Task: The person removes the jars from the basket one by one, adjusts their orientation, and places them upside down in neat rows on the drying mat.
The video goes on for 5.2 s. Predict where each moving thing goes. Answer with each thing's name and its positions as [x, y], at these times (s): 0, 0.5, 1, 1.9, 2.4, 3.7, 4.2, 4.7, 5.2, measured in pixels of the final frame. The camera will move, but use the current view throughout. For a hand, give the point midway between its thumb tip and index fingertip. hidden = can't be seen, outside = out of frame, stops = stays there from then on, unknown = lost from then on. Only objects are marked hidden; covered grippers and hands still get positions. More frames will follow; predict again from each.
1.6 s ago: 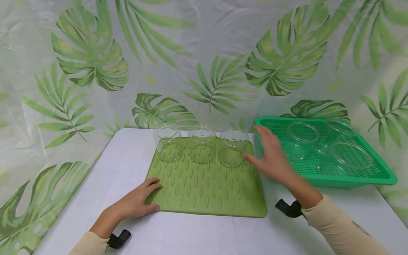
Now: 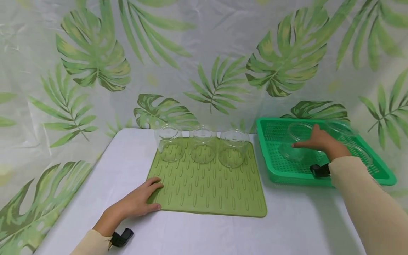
clear plastic jar: [298, 142] [293, 141] [293, 141] [298, 122] [296, 120] [244, 163] [230, 171] [227, 173] [218, 171]
left hand: [166, 194] [167, 194] [167, 194] [167, 195] [167, 195] [167, 194] [167, 194] [172, 183] [208, 169]
right hand: [306, 134] [302, 133] [302, 133] [302, 112] [299, 112] [248, 158] [233, 171] [232, 172] [220, 172]

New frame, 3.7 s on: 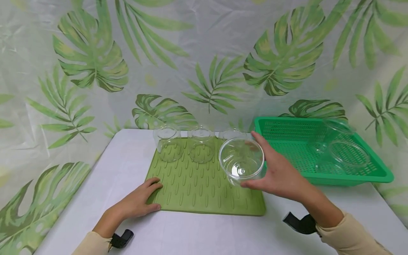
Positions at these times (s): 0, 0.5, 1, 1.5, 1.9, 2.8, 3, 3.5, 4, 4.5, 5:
clear plastic jar: [242, 161] [228, 170] [225, 172] [216, 170] [209, 170] [212, 175] [214, 175] [217, 173] [218, 168] [220, 171] [239, 174]
left hand: [166, 194] [166, 194] [171, 183] [206, 169] [212, 167] [208, 172] [204, 172] [201, 169] [202, 162] [201, 169] [168, 182]
right hand: [246, 157] [232, 170] [230, 171] [219, 171] [210, 173] [218, 177] [227, 176] [235, 173] [239, 165] [239, 167] [253, 171]

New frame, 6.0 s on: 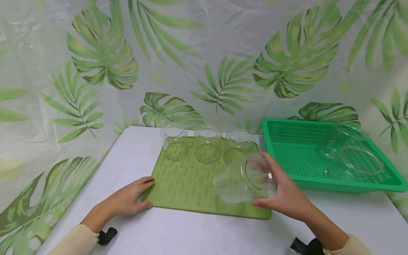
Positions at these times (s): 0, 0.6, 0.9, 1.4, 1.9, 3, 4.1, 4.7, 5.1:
clear plastic jar: [245, 179] [214, 175] [199, 173] [182, 170] [173, 170] [165, 170] stops
right hand: [256, 175] [221, 170] [205, 168] [187, 164] [179, 162] [171, 160] [171, 160] [177, 164] [208, 167]

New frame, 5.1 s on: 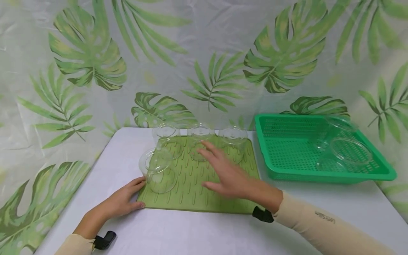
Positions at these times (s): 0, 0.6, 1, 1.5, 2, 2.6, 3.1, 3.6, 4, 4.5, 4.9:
clear plastic jar: [344, 155] [344, 155] [344, 155] [344, 155] [342, 155] [343, 155] [341, 157] [343, 155] [355, 147] [349, 141] [336, 139]
right hand: [201, 166] [260, 145] [304, 136] [340, 136] [347, 150] [350, 148] [350, 151] [355, 150] [365, 141] [355, 134] [340, 132]

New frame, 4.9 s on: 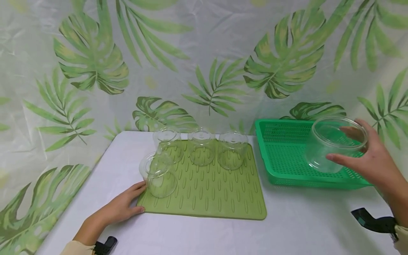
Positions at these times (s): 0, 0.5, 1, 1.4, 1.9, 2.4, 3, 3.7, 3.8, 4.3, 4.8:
clear plastic jar: [335, 144] [309, 147] [278, 155] [266, 158] [263, 160] [260, 160] [248, 157] [237, 157] [236, 157] [229, 158] [228, 162]
right hand: [340, 137] [313, 144] [283, 151] [269, 152] [265, 154] [264, 154] [252, 155] [240, 157] [238, 158] [229, 160] [225, 164]

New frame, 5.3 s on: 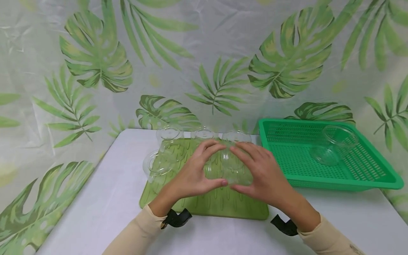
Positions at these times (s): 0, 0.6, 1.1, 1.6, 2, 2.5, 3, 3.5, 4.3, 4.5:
clear plastic jar: [231, 165] [237, 163] [240, 157] [247, 151] [246, 152] [247, 160] [259, 168] [266, 169] [244, 166] [238, 169]
left hand: [230, 164] [223, 161] [222, 156] [226, 152] [227, 154] [211, 176] [158, 180] [138, 176] [152, 190] [153, 190]
right hand: [233, 167] [249, 162] [253, 155] [261, 150] [263, 153] [266, 156] [275, 162] [280, 165] [253, 164] [246, 165]

